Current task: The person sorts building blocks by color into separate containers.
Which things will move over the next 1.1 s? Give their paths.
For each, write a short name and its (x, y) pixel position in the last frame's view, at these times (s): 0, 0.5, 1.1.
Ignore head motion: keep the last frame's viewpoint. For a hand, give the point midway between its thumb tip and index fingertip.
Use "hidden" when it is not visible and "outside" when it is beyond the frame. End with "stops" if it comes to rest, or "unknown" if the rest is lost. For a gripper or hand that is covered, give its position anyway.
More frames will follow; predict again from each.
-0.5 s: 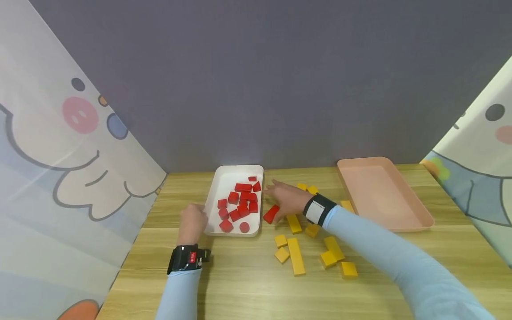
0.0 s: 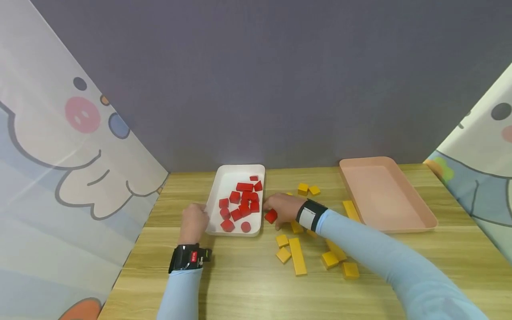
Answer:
red rectangular block: (272, 215) (271, 216) (254, 185)
right hand: (267, 225) (268, 225) (250, 190)

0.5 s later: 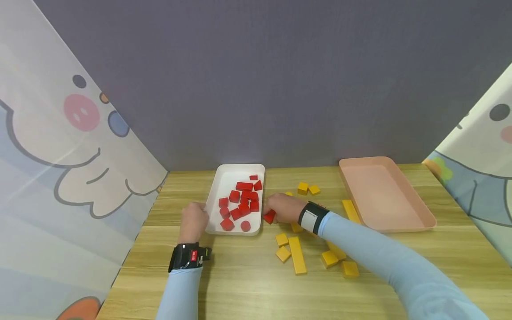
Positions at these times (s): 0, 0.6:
red rectangular block: (270, 215) (254, 184)
right hand: (267, 224) (250, 189)

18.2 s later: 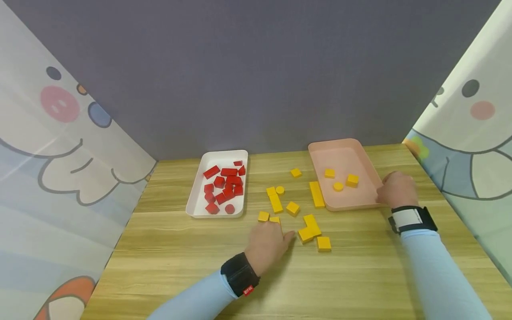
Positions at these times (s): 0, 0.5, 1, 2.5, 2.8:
long yellow block: (275, 221) (279, 220) (281, 224) (348, 162) (343, 165)
left hand: (285, 246) (277, 239) (276, 237) (350, 168) (346, 169)

